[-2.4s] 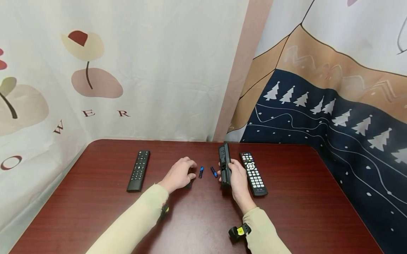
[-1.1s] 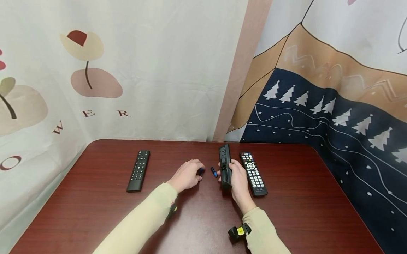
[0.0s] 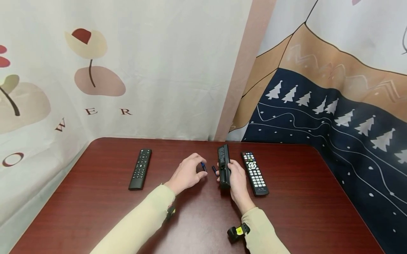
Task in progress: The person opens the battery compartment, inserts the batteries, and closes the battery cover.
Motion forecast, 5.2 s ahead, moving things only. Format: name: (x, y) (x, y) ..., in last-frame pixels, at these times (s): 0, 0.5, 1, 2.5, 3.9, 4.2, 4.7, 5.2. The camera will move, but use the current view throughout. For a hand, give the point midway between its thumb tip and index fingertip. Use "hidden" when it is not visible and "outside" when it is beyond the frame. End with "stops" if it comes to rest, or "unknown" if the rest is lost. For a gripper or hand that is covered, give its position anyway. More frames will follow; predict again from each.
blue and black battery: (203, 167) (206, 165) (210, 166) (217, 170) (222, 175) stops
left hand: (201, 168) (203, 167) (207, 168) (215, 172) (219, 178) stops

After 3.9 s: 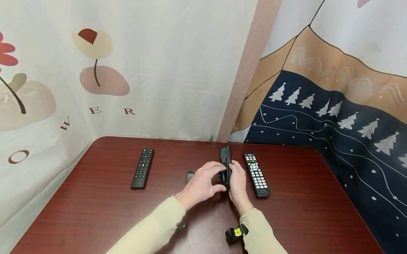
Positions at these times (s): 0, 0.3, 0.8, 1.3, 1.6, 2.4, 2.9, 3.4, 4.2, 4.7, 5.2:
black remote with battery compartment: (226, 166) (226, 165) (226, 165) (229, 164) (230, 165) (232, 166) stops
blue and black battery: (224, 176) (224, 174) (224, 174) (227, 175) (227, 175) (230, 172) stops
left hand: (221, 179) (221, 177) (222, 176) (223, 176) (222, 176) (217, 172) (215, 174) (215, 177) (213, 180) (210, 181) (210, 182)
right hand: (222, 163) (222, 162) (223, 162) (224, 161) (226, 161) (229, 161) stops

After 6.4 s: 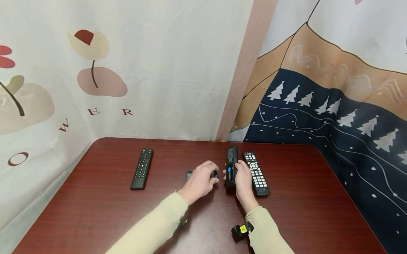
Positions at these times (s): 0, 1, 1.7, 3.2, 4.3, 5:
blue and black battery: (216, 174) (223, 173) stops
left hand: (213, 176) (221, 175) (225, 176) (224, 176) (223, 176) (220, 177)
right hand: (229, 162) (228, 162) (228, 162) (226, 164) (223, 166) (221, 166)

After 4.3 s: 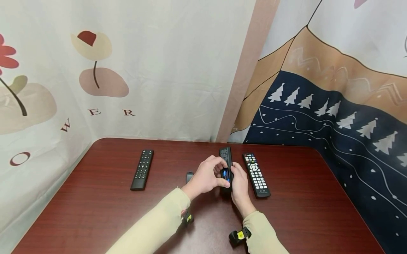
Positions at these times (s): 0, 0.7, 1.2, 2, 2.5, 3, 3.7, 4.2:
left hand: (223, 177) (220, 178) (216, 177) (198, 177) (191, 178) (188, 180) (189, 180) (192, 176)

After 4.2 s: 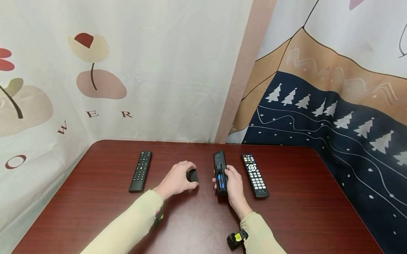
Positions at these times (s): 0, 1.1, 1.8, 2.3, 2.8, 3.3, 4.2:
black battery cover: (192, 176) (206, 174) (213, 175) (215, 177) (216, 176) (216, 177) (220, 178)
left hand: (191, 177) (204, 175) (210, 176) (212, 178) (213, 178) (213, 178) (216, 177)

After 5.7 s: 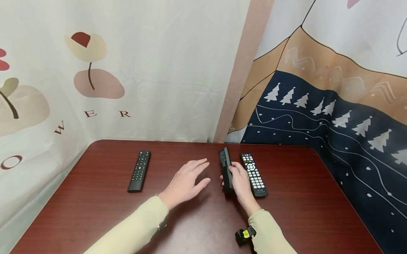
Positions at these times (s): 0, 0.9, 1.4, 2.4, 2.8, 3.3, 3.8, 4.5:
black remote with battery compartment: (226, 170) (238, 168) (250, 172) (265, 168) (269, 169) (270, 170) (270, 171) (266, 168)
black battery cover: (226, 178) (238, 177) hidden hidden hidden hidden hidden hidden
left hand: (204, 172) (184, 163) (178, 161) (171, 159) (168, 158) (164, 156) (162, 155) (158, 154)
right hand: (223, 165) (235, 164) (248, 164) (263, 166) (267, 169) (268, 171) (267, 173) (261, 164)

